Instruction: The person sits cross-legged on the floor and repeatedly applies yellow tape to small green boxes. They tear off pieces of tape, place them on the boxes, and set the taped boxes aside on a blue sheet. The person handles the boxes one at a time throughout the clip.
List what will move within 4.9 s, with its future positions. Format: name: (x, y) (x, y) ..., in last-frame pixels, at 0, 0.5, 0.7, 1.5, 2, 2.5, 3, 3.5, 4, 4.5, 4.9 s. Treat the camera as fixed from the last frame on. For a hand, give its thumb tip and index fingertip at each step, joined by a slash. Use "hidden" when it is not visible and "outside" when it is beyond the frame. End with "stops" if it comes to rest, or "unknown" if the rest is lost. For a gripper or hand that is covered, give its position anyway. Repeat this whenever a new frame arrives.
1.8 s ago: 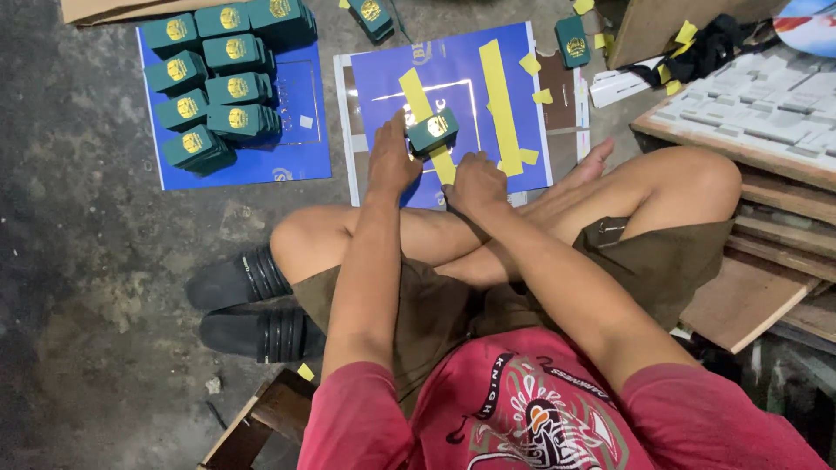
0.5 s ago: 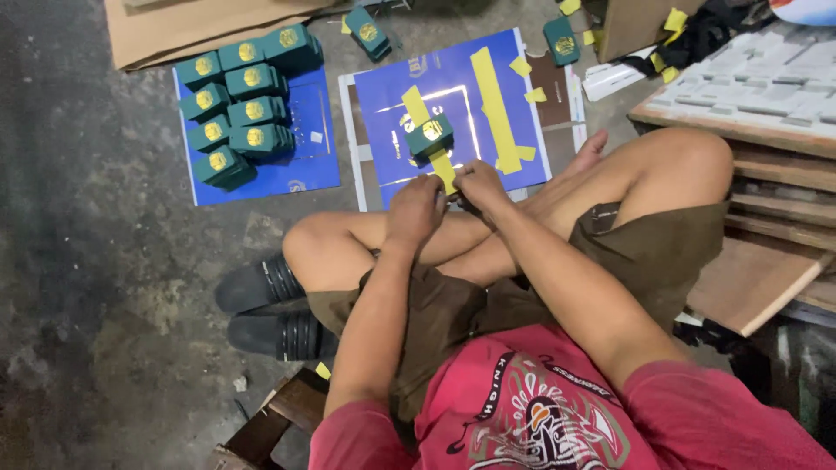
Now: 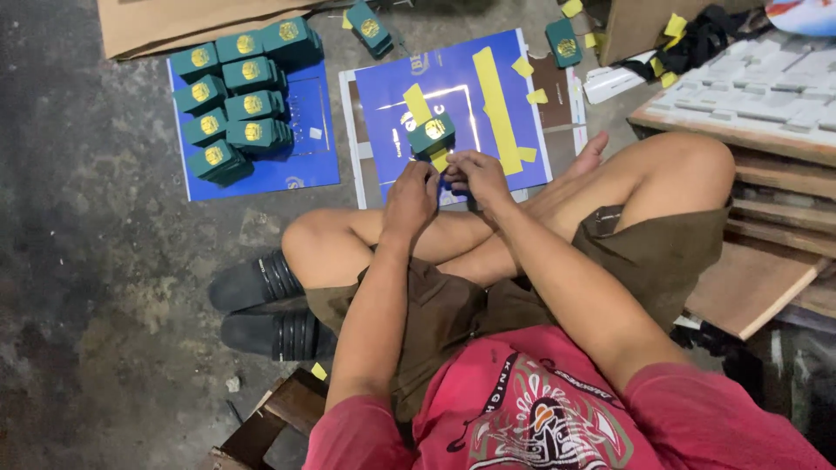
right hand: (458, 161)/(449, 159) (444, 176)/(441, 167) (446, 173)/(440, 167) (442, 173)/(439, 168) (444, 174)/(439, 169) (444, 175)/(439, 170) (442, 175)/(442, 165) (445, 179)/(442, 170) stops

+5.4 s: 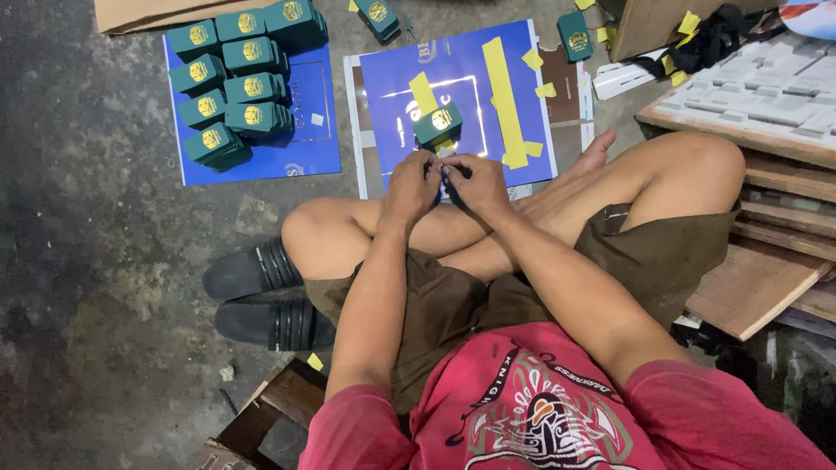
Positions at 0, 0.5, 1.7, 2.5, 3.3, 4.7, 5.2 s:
left hand: (437, 167)/(437, 166) (437, 168)/(438, 170) (436, 163)/(437, 161) (436, 149)/(446, 168) (445, 159)/(447, 165) (416, 157)/(402, 129) (414, 154)/(402, 128)
right hand: (450, 171)/(441, 161) (450, 171)/(446, 164) (474, 168)/(469, 160) (459, 159)/(456, 154) (453, 170)/(451, 170) (452, 141)/(443, 105) (451, 140)/(447, 110)

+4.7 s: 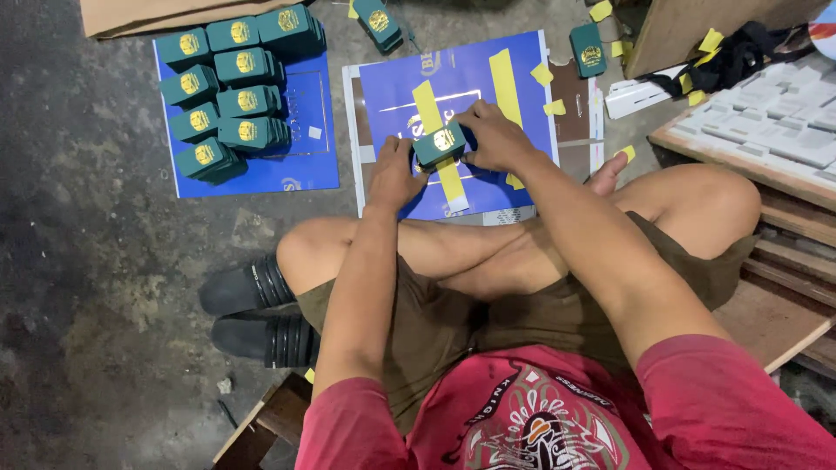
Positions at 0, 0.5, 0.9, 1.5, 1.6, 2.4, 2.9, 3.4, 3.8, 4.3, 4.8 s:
yellow tape strip: (447, 172) (447, 172) (447, 172) (447, 172) (447, 172) (447, 172) (447, 172) (432, 105) stops
left hand: (426, 174)/(413, 145) (424, 171)/(412, 144) (439, 178)/(411, 141) (443, 182)/(411, 141) (443, 183)/(411, 140) (442, 155)/(442, 149) (438, 154)/(441, 150) (432, 147)/(438, 141) (434, 138)/(434, 139) (437, 142)/(422, 129) (436, 142)/(417, 117)
right hand: (464, 160)/(455, 122) (462, 158)/(459, 127) (465, 157)/(462, 127) (464, 156)/(461, 127) (465, 156)/(461, 126) (474, 150)/(455, 142) (464, 97)/(445, 88) (447, 105)/(435, 75) (447, 104)/(430, 74) (449, 103)/(427, 69) (439, 110)/(427, 83)

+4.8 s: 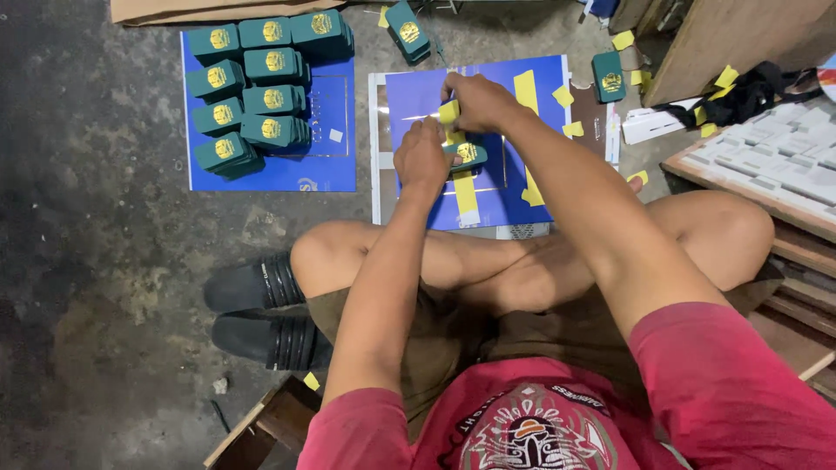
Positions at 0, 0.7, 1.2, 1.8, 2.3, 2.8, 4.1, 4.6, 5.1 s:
yellow tape strip: (452, 123) (466, 185) (466, 191) (466, 194) (467, 192) (468, 191) (466, 166) stops
left hand: (454, 160)/(438, 134) (454, 161)/(448, 153) (460, 170)/(457, 164) (462, 176)/(460, 168) (461, 171)/(458, 175) (458, 171)/(459, 176) (457, 180)/(460, 175) stops
right hand: (460, 129)/(450, 103) (473, 154)/(469, 153) (470, 159)/(468, 163) (478, 164)/(473, 168) (498, 199)/(490, 188) (488, 199)/(479, 192) (479, 173)/(474, 178) (474, 174)/(474, 172) (472, 170)/(478, 169)

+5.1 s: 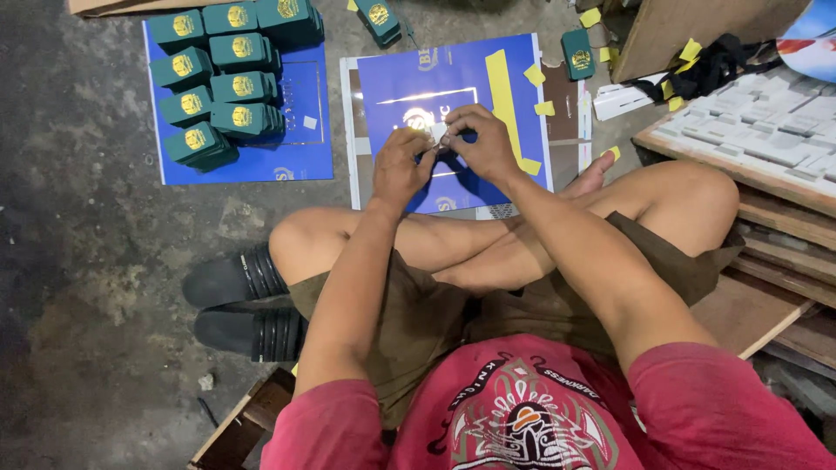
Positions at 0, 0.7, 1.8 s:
left hand: (435, 150)/(433, 150) (433, 148)/(430, 143) (427, 129)/(420, 134)
right hand: (445, 142)/(451, 139) (444, 140)/(447, 136) (440, 137)/(440, 125)

